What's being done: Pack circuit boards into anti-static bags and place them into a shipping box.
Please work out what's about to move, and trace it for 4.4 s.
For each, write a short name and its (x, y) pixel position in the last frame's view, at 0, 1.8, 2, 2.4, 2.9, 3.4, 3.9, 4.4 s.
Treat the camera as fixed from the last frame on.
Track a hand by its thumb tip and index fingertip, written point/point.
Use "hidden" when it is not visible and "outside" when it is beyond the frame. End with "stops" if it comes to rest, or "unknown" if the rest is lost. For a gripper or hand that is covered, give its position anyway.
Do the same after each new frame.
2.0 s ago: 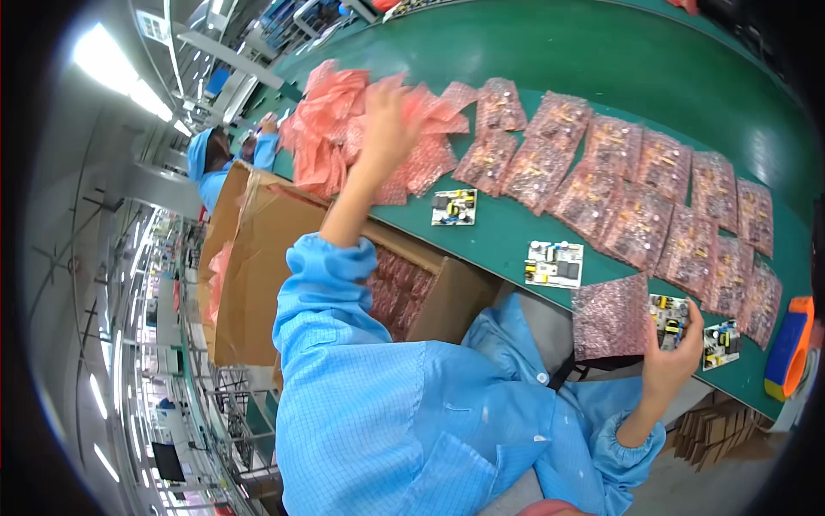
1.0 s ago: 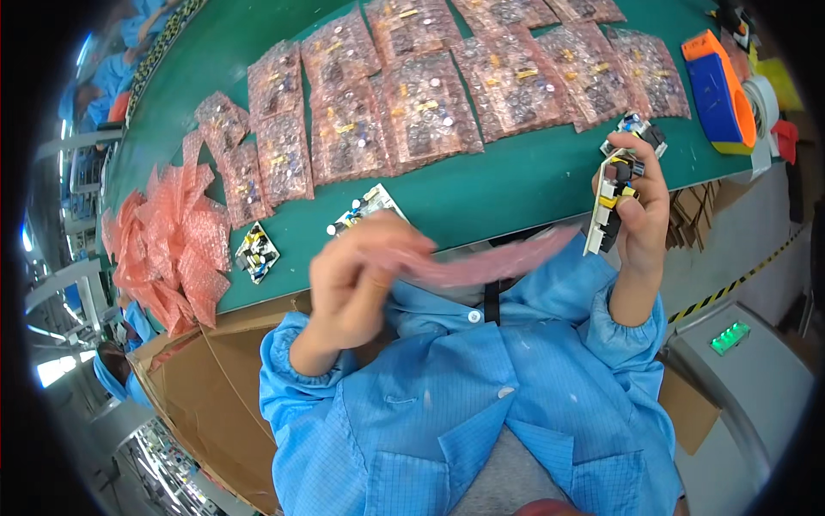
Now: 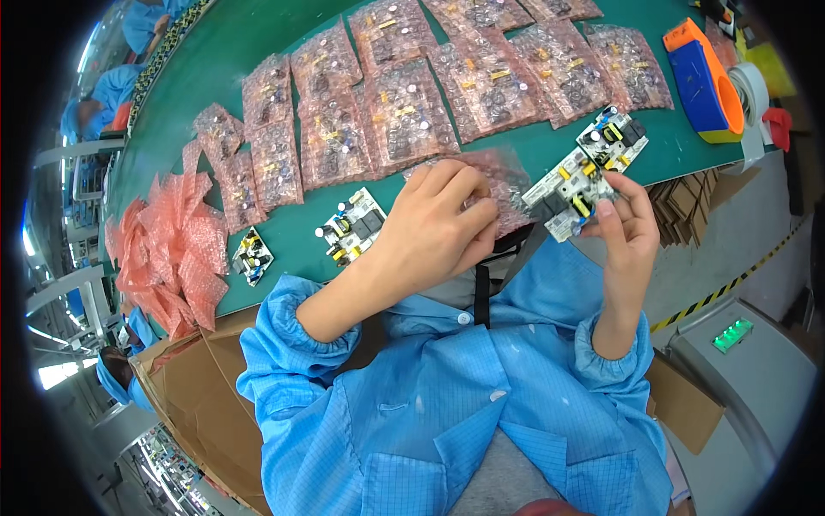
pink anti-static bubble bag: (477, 191) (478, 192) (475, 191) (477, 190) (487, 195) (490, 191) stops
white circuit board with yellow components: (567, 195) (558, 206) (553, 206) (552, 203) (551, 205) (558, 201) (565, 195) (554, 207)
left hand: (484, 226)/(493, 212) (494, 216)/(498, 207) (496, 220)/(501, 212) (495, 221)/(503, 210) (498, 219)/(503, 210) (497, 225)/(501, 209) (495, 223)/(499, 200) (507, 243)/(516, 221)
right hand: (597, 203)/(603, 174) (592, 229)/(588, 184) (587, 223)/(581, 183) (588, 225)/(583, 183) (582, 225)/(577, 186) (588, 222)/(583, 176) (598, 216)/(594, 171) (581, 226)/(575, 185)

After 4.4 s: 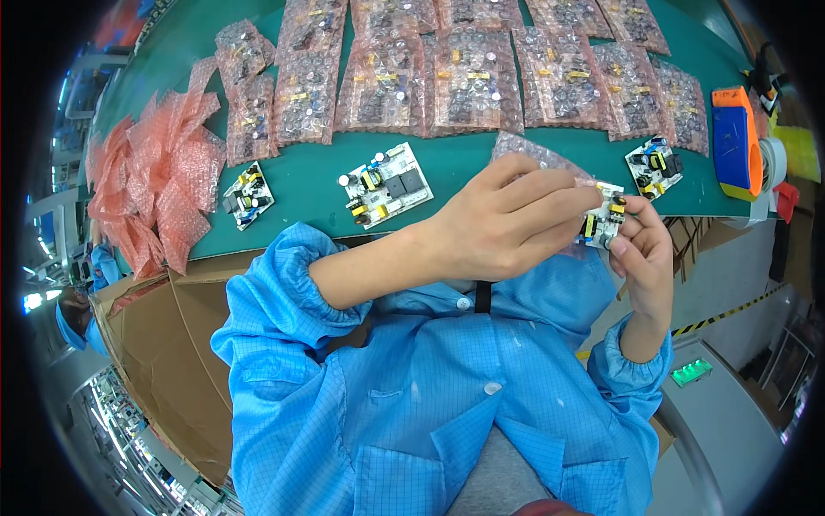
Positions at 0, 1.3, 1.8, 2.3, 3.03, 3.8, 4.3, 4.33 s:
pink anti-static bubble bag: (541, 184) (548, 164) (546, 176) (546, 177) (569, 172) (581, 199) stops
white circuit board with yellow components: (590, 213) (583, 200) (574, 198) (569, 192) (576, 190) (585, 202) stops
left hand: (550, 236)/(569, 217) (549, 221)/(566, 207) (552, 232)/(567, 222) (558, 238)/(568, 230) (550, 210)/(573, 195) (557, 223)/(575, 126) (558, 221)/(571, 118) (559, 221)/(569, 115)
right hand: (614, 238)/(612, 199) (585, 238)/(604, 197) (579, 240)/(596, 194) (567, 239)/(587, 193) (583, 232)/(600, 189) (603, 249)/(619, 189) (601, 250)/(612, 187) (601, 251)/(612, 187)

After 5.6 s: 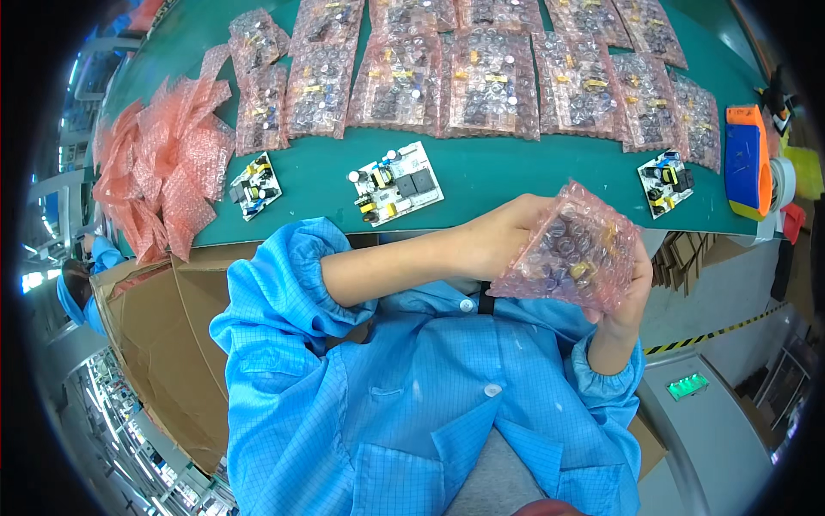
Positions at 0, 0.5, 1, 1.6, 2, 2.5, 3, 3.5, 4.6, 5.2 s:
pink anti-static bubble bag: (571, 253) (561, 268) (558, 269) (550, 278) (559, 270) (576, 224) (578, 218) (566, 181) (317, 24) (255, 40)
white circuit board with yellow components: (575, 253) (567, 266) (563, 267) (556, 277) (564, 268) (579, 225) (580, 218) (567, 183) (317, 25) (254, 42)
left hand: (575, 269)/(605, 235) (570, 280)/(595, 247) (562, 292)/(586, 251) (571, 280)/(575, 245) (576, 268)/(586, 237) (584, 191)/(607, 185) (581, 205)/(587, 183) (558, 169)/(550, 141) (345, 52)/(286, 8) (262, 26)/(257, 25)
right hand: (588, 285)/(599, 217) (583, 300)/(592, 227) (583, 308)/(584, 232) (571, 320)/(577, 236) (581, 306)/(584, 225) (593, 265)/(600, 200) (595, 252)/(595, 197) (596, 231)/(616, 182) (675, 205)/(684, 199) (681, 192)/(691, 183)

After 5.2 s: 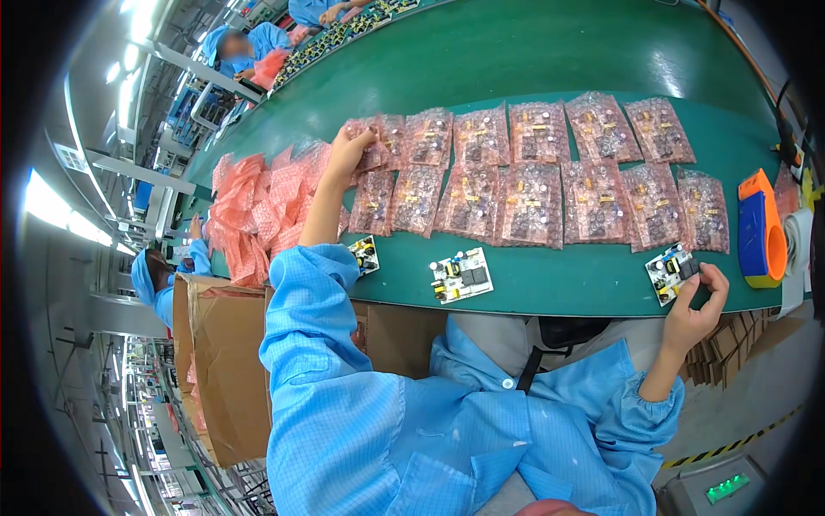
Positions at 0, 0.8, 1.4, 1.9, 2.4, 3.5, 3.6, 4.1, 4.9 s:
pink anti-static bubble bag: (365, 143) (352, 154) stops
white circuit board with yellow components: (365, 144) (352, 155) stops
pink anti-static bubble bag: (323, 225) (323, 225) (323, 225) (323, 225) (320, 217) (556, 295) (552, 292) stops
white circuit board with yellow components: (672, 272) (678, 273) (688, 276) (688, 272) (681, 274) (681, 275) (681, 274) (653, 286) (651, 296)
left hand: (371, 134)/(367, 130) (353, 201)/(340, 178) (349, 264)/(325, 229) (322, 240)/(315, 225) (321, 231)/(318, 229) (557, 319)/(570, 289) (555, 315)/(567, 285) (564, 313)/(569, 291) (557, 303)/(559, 297)
right hand: (696, 277)/(704, 266) (687, 277)/(706, 262) (690, 282)/(712, 265) (681, 286)/(715, 264) (663, 294)/(705, 264) (671, 298)/(706, 277) (665, 295)/(704, 275) (651, 318)/(679, 278) (656, 318)/(677, 280)

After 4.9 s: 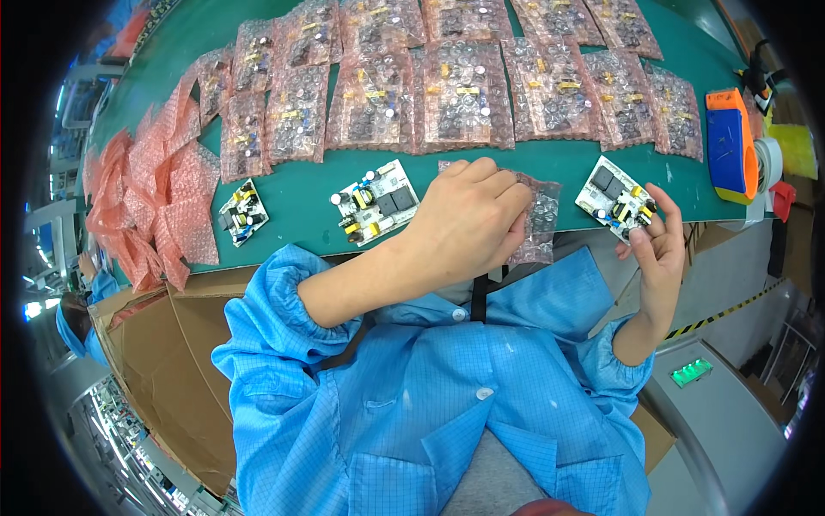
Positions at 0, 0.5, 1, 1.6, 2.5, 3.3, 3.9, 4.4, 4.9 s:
pink anti-static bubble bag: (503, 213) (499, 210) (502, 208) (505, 209) (510, 209) (513, 209) (517, 211) (515, 202) (522, 205)
white circuit board with yellow components: (616, 200) (575, 226) (569, 228) (567, 229) (565, 220) (569, 219) (569, 226) (557, 214) (544, 209)
left hand: (513, 218)/(516, 211) (513, 216)/(519, 207) (519, 219)/(528, 208) (521, 221)/(529, 215) (520, 227)/(531, 220) (524, 224)/(533, 215) (520, 220)/(531, 213) (524, 222)/(539, 216) (530, 233)/(546, 226)
right hand: (632, 229)/(648, 185) (601, 257)/(611, 189) (592, 263)/(597, 192) (593, 257)/(599, 192) (584, 253)/(599, 191) (590, 249)/(605, 186) (588, 253)/(601, 195) (570, 243)/(588, 187) (557, 244)/(581, 175)

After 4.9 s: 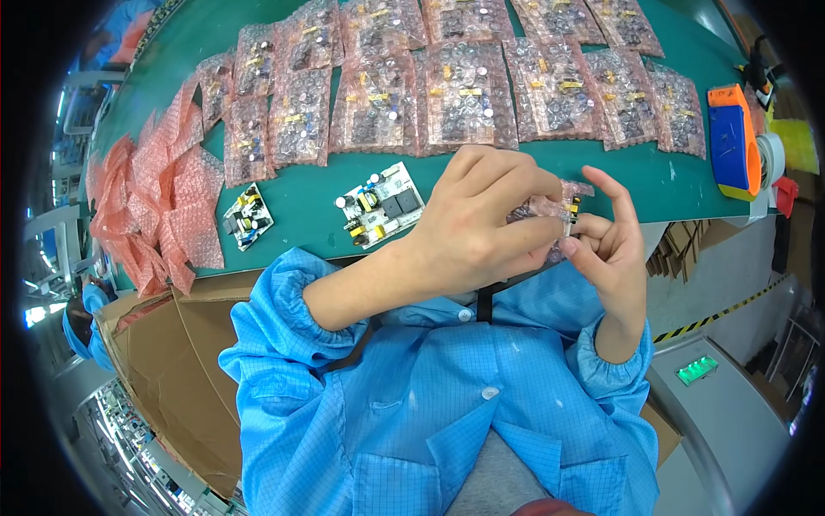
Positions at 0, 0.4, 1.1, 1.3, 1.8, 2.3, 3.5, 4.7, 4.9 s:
pink anti-static bubble bag: (526, 206) (525, 205) (545, 199) (557, 168) (701, 66) (677, 30) (618, 14) outside outside
white circuit board with yellow components: (548, 210) (535, 207) (550, 202) (560, 170) (702, 67) (678, 32) (618, 14) outside outside
left hand: (534, 234)/(550, 228) (541, 239)/(554, 224) (535, 208)/(537, 146) (531, 202)/(518, 149) (550, 259)/(565, 234) (542, 295)/(556, 292) (556, 293)/(557, 287) (241, 79)/(231, 71) (244, 85)/(224, 82)
right hand: (561, 245)/(584, 175) (548, 251)/(561, 179) (575, 243)/(605, 163) (606, 225)/(633, 158) (704, 85)/(702, 59) (680, 33)/(681, 33) (597, 9)/(614, 5) outside outside

